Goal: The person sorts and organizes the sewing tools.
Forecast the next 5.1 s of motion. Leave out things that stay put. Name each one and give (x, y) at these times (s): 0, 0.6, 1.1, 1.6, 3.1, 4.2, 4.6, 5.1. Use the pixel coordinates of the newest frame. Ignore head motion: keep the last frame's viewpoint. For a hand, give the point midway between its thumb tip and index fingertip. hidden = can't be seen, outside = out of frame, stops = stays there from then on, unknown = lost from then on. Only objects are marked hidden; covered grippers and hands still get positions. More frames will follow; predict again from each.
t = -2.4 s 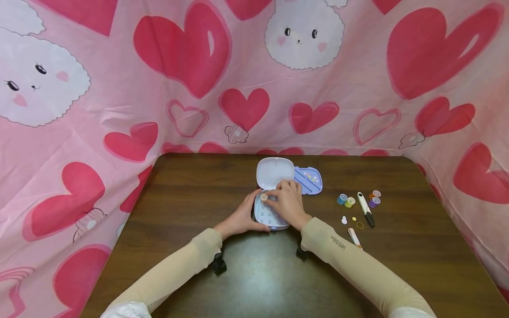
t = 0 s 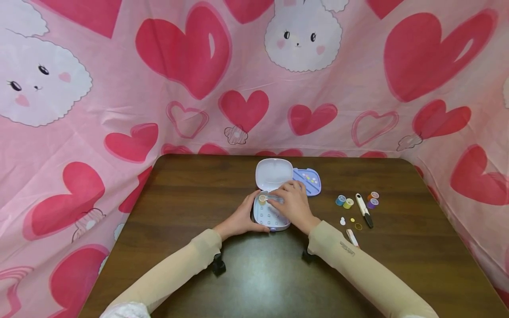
right hand: (269, 200) (285, 201) (303, 203) (321, 204) (374, 205) stops

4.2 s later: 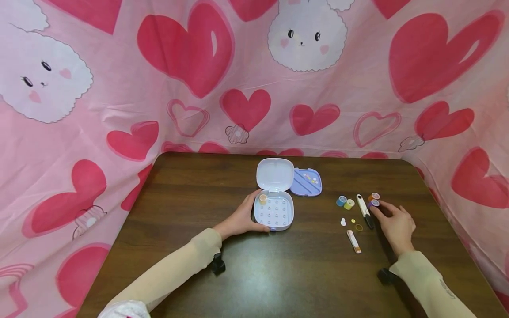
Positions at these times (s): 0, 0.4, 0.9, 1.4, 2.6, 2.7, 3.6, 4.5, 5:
purple thread spool: (374, 204) (373, 203) (373, 202) (375, 204) (371, 204) (370, 203) (348, 196) (323, 193) (313, 194)
right hand: (379, 206) (379, 206) (377, 203) (380, 205) (377, 206) (376, 205) (352, 198) (326, 196) (315, 196)

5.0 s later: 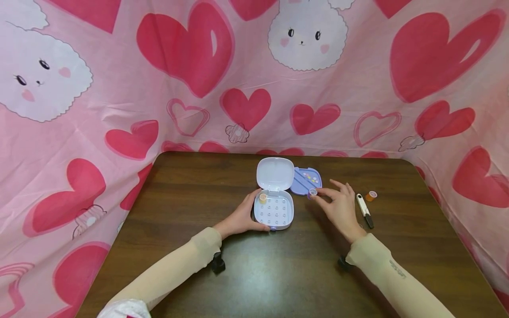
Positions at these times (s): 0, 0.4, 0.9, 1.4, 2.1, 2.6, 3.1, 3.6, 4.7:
purple thread spool: (313, 193) (303, 194) (291, 195) (283, 196) (276, 198) (273, 198) stops
right hand: (315, 196) (305, 196) (293, 197) (284, 199) (276, 200) (273, 201) stops

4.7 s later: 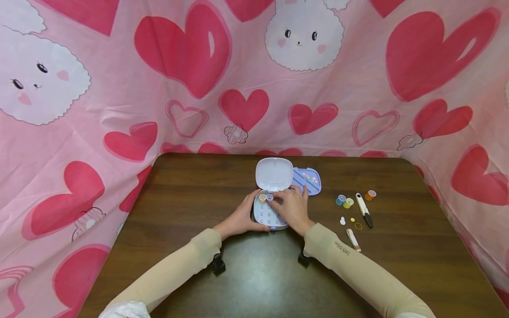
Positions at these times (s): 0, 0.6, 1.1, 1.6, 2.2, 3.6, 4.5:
right hand: (269, 200) (281, 198) (296, 199) (315, 202) (335, 204) (377, 202) (379, 200)

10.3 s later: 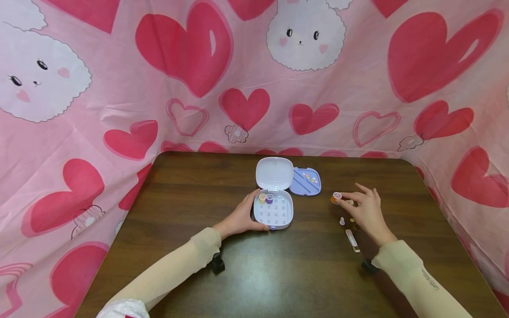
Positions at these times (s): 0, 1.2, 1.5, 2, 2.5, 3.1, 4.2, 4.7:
orange thread spool: (336, 198) (321, 195) (320, 195) (316, 195) (311, 195) (304, 194) (292, 195) (288, 195)
right hand: (341, 200) (326, 197) (324, 197) (320, 197) (315, 197) (306, 196) (293, 196) (289, 196)

